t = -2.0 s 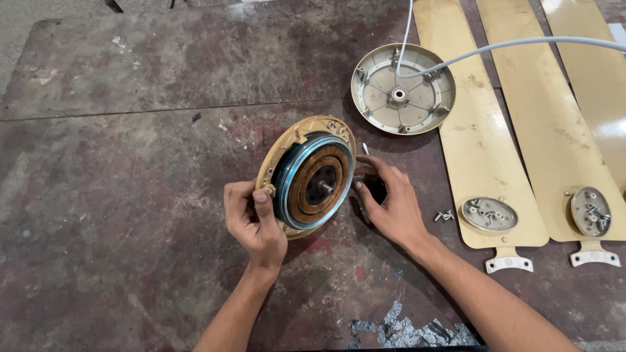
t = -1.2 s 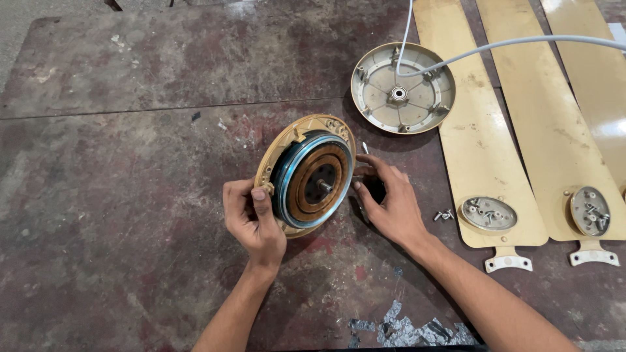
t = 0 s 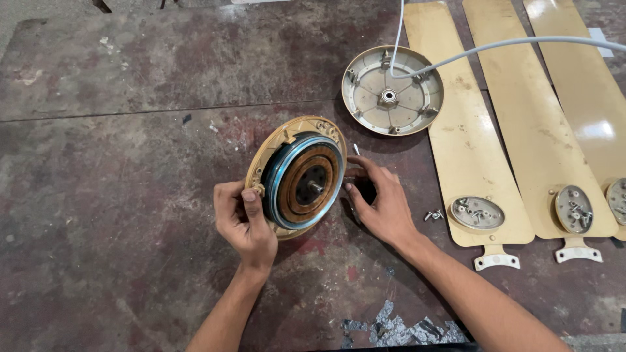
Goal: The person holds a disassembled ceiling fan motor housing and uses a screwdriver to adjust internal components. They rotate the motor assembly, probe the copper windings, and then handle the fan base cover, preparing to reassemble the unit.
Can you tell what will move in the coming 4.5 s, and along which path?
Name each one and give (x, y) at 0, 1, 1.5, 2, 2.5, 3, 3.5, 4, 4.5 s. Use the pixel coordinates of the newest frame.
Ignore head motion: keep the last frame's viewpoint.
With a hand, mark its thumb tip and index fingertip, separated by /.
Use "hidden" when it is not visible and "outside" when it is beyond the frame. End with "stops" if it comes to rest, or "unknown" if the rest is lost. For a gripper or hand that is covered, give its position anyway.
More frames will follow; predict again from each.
left hand: (252, 193)/(259, 193) (250, 193)/(257, 191) (250, 192)/(257, 190) (250, 192)/(257, 192) (249, 190)/(256, 189) (248, 188)/(252, 188) (246, 188)/(251, 187) (245, 186)/(250, 186) (243, 182)/(251, 181)
right hand: (350, 187)/(351, 156) (350, 188)/(353, 160) (348, 190)/(350, 169) (341, 202)/(349, 188) (342, 199)/(346, 180) stops

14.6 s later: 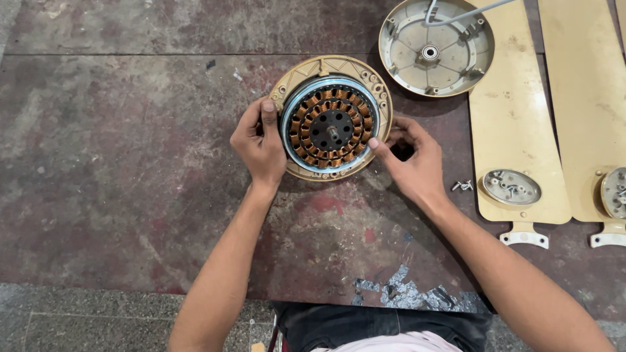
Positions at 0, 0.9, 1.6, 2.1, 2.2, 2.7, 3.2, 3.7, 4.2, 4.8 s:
right hand: (374, 143)/(387, 119) (373, 142)/(385, 123) (367, 145)/(386, 124) (371, 139)/(386, 123) (375, 134)/(386, 122) (354, 159)/(386, 118) (373, 135)/(386, 122) (355, 160)/(386, 119) (356, 157)/(388, 116) (361, 154)/(386, 117)

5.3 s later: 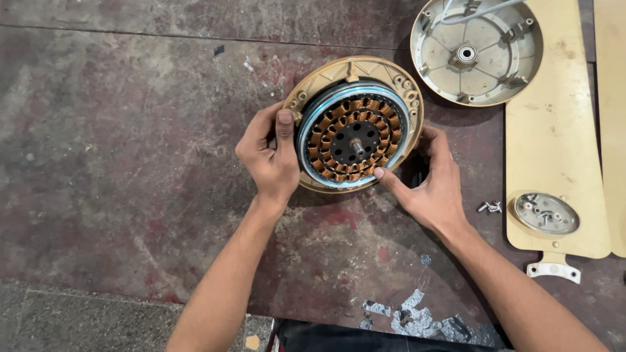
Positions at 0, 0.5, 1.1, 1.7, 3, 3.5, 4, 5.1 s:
right hand: (378, 172)/(414, 129) (373, 176)/(414, 123) (372, 177)/(415, 124) (373, 176)/(423, 122) (340, 194)/(338, 155) (367, 182)/(375, 156) (365, 169)/(376, 135) (350, 187)/(349, 148)

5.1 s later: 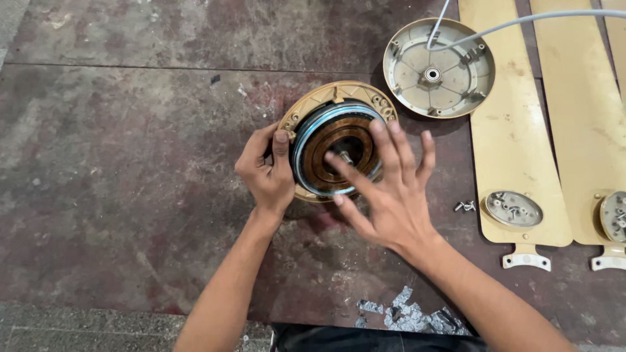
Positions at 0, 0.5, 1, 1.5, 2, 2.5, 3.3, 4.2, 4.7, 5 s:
black-handled screwdriver: (392, 168) (392, 168) (392, 168) (392, 168) hidden hidden hidden (409, 155) (413, 132) (419, 122)
right hand: (337, 196)/(333, 160) (345, 187)/(351, 147) (338, 195)/(332, 160) (344, 192)/(354, 153) (342, 198)/(345, 172) (388, 154)/(396, 126) (383, 156)/(395, 124) (403, 155)/(413, 130) (409, 133)/(412, 124) (418, 128)/(416, 122)

